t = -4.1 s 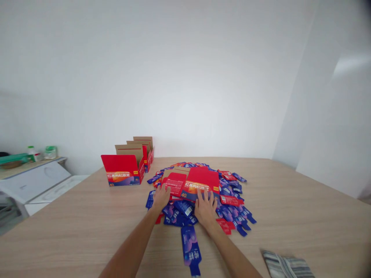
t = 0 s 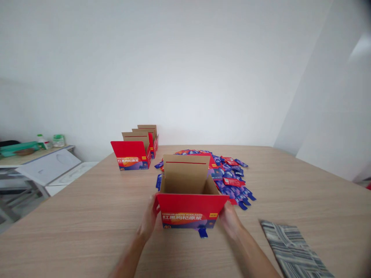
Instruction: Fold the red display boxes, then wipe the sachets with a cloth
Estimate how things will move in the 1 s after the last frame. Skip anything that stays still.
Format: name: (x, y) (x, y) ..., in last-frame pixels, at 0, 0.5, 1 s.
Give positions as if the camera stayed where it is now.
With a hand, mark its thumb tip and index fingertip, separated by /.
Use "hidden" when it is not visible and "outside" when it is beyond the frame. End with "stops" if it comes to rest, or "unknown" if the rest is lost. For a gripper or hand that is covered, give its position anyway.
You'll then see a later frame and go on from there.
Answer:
left hand: (157, 197)/(164, 195) (157, 191)/(160, 194) (155, 193)/(157, 181)
right hand: (219, 195)/(213, 193) (216, 189)/(214, 190) (217, 190)/(217, 179)

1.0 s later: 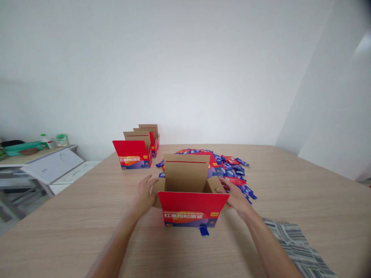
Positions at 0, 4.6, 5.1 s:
red cardboard display box: (190, 198) (187, 225) (187, 224)
left hand: (156, 191)/(159, 179) (166, 237)/(174, 234) unknown
right hand: (217, 188)/(218, 177) (197, 225)/(198, 223) (210, 236)/(205, 232)

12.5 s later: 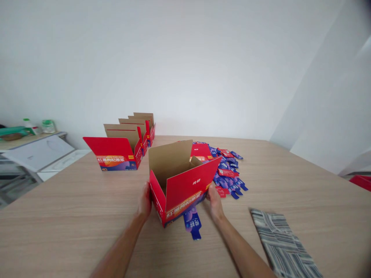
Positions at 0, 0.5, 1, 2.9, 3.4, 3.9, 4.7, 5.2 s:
red cardboard display box: (181, 188) (185, 200) (191, 219) (186, 191) (188, 191) (185, 196) (180, 205) (177, 204)

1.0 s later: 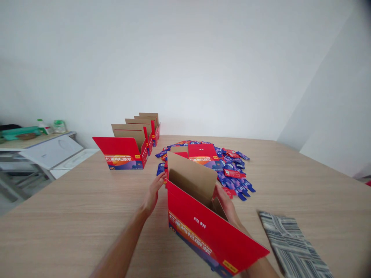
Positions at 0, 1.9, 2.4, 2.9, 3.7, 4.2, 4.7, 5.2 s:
red cardboard display box: (200, 220) (194, 191) (195, 191) (192, 196) (188, 206) (185, 204) (185, 206) (187, 209)
left hand: (161, 179)/(165, 173) (152, 184)/(157, 175) (161, 185)/(163, 178) unknown
right hand: (220, 189)/(211, 184) (214, 172)/(212, 173) unknown

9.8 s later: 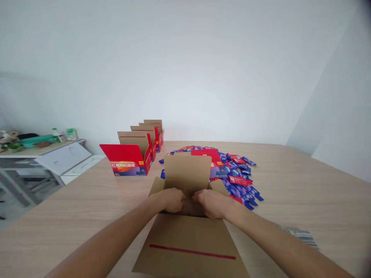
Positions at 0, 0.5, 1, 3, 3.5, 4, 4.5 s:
red cardboard display box: (189, 212) (189, 213) (187, 215) (104, 177) (107, 171) (100, 172) (104, 174)
left hand: (183, 205)/(184, 204) (148, 209)/(166, 195) unknown

